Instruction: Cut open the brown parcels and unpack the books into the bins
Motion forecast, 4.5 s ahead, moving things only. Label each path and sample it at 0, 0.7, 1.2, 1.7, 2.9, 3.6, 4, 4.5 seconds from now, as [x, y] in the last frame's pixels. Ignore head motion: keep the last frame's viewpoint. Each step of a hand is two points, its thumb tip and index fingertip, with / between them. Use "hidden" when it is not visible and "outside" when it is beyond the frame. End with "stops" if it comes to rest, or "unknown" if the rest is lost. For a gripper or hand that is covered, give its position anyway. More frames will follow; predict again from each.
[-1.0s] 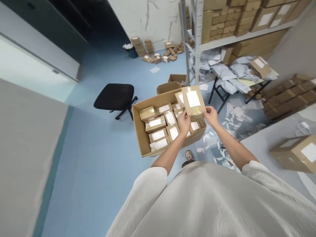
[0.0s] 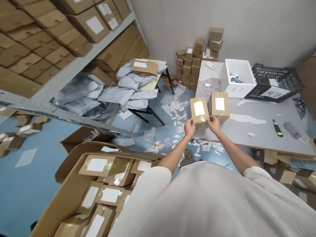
small brown taped parcel with white label: [199, 111] [207, 107] [216, 104] stops
small brown taped parcel with white label: [97, 165] [97, 165] [97, 165] [97, 165] [97, 165] [97, 165] [98, 170] [90, 177]
left hand: [194, 122]/[195, 119] [200, 120]/[202, 114] [208, 116]/[210, 111] [204, 119]/[203, 114] [124, 172]/[118, 166] [131, 179]/[122, 171] [121, 172]/[113, 171] [102, 184]/[101, 179]
right hand: [207, 120]/[207, 118] [207, 121]/[206, 116] [214, 118]/[213, 113] [214, 118]/[212, 111] [138, 163]/[135, 156] [125, 167]/[121, 161] [120, 170]/[117, 164] [109, 173]/[108, 165]

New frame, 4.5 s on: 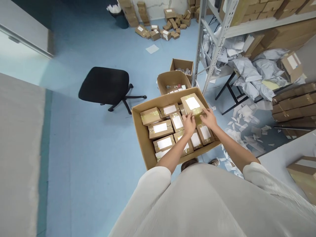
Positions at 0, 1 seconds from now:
small brown taped parcel with white label: [192, 105] [297, 141]
left hand: [193, 116]/[192, 112] [275, 148]/[284, 142]
right hand: [201, 115]/[202, 109] [288, 157]/[293, 151]

